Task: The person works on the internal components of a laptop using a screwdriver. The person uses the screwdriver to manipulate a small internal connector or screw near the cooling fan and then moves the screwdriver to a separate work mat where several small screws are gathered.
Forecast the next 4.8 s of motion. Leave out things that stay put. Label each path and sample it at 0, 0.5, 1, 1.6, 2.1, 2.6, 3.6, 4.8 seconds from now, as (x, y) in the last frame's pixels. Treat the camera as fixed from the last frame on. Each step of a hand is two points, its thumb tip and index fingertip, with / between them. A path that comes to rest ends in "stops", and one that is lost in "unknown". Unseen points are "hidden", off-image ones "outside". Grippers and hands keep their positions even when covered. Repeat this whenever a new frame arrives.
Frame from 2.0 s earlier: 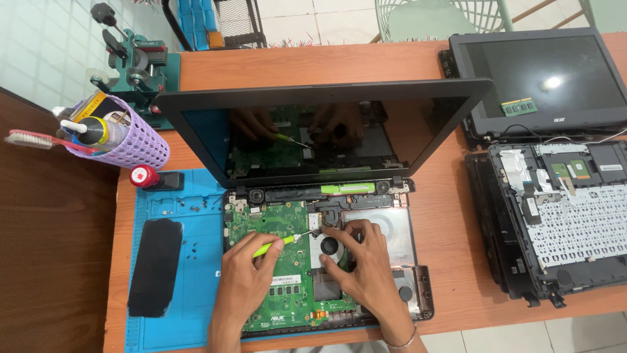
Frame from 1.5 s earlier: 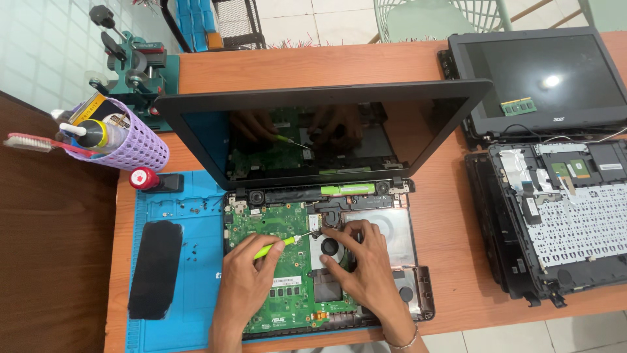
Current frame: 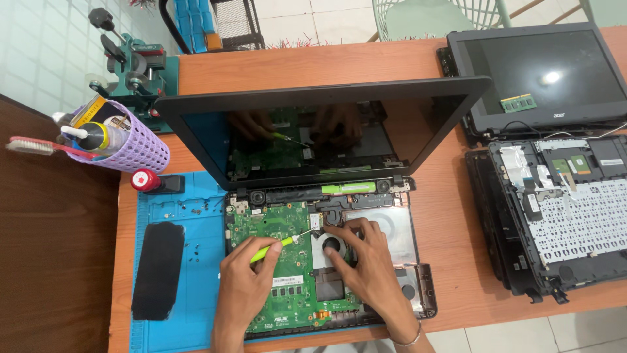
lime-green precision screwdriver: (274, 248) (272, 249) (272, 249) (269, 248) (267, 246) (266, 246) (264, 248) (145, 303)
left hand: (279, 246)/(276, 246) (276, 245)/(273, 245) (276, 246)/(273, 246) (272, 245)/(270, 244) (270, 244)/(269, 243) (269, 244)/(268, 243) (267, 246)/(266, 243) (145, 302)/(146, 297)
right hand: (327, 252)/(327, 230) (329, 234)/(327, 228) (329, 238)/(330, 229) (331, 226)/(335, 224) (335, 226)/(339, 225) (336, 234)/(337, 239) (337, 237)/(339, 242) (201, 263)/(201, 255)

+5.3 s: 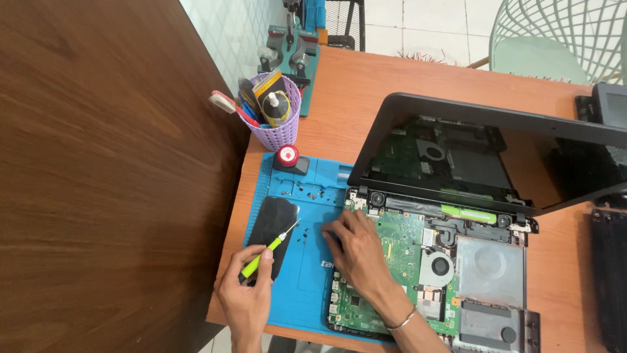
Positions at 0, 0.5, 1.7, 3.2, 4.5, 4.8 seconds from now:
lime-green precision screwdriver: (265, 253) (267, 249) (299, 214) (425, 241) (440, 234) (439, 234)
left hand: (267, 252)/(264, 249) (274, 245)/(268, 241) (297, 208)/(298, 210) (433, 238)/(423, 237) (450, 233)/(438, 231) (449, 234)/(438, 230)
right hand: (327, 237)/(327, 231) (341, 230)/(345, 225) (356, 231)/(361, 212) (450, 257)/(449, 248) (440, 286)/(456, 249) (439, 286)/(454, 249)

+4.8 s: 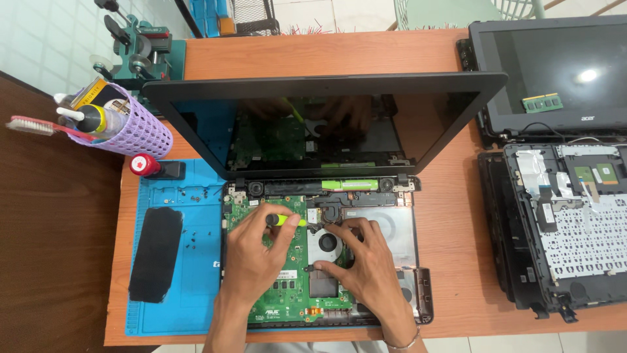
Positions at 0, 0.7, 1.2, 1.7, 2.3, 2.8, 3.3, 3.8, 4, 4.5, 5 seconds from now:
lime-green precision screwdriver: (288, 221) (294, 222) (297, 223) (308, 227) (306, 232) hidden hidden hidden hidden hidden hidden
left hand: (297, 219)/(289, 217) (304, 220)/(295, 218) (310, 224)/(301, 220) (315, 234)/(308, 224) (309, 238)/(308, 222) (302, 254)/(319, 228) (297, 239)/(301, 223) (304, 244)/(313, 229) (294, 236)/(298, 224) (302, 242)/(311, 229) (299, 249)/(311, 230)

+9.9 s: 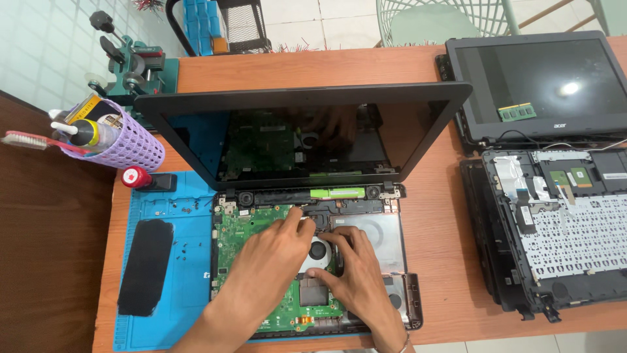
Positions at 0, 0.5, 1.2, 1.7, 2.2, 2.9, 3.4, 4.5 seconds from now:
lime-green precision screwdriver: hidden hidden (203, 263) (148, 279) (138, 287) (112, 280) (106, 224) (117, 230)
left hand: (287, 252)/(296, 236) (271, 258)/(289, 235) (201, 271)/(194, 265) (147, 286)/(147, 273) (138, 290)/(141, 279) (116, 280)/(109, 272) (108, 219)/(108, 217) (123, 222)/(121, 221)
right hand: (308, 277)/(322, 237) (308, 276)/(320, 237) (275, 277)/(281, 245) (211, 284)/(208, 256) (188, 285)/(184, 262) (191, 274)/(189, 244) (196, 237)/(196, 213) (198, 228)/(199, 208)

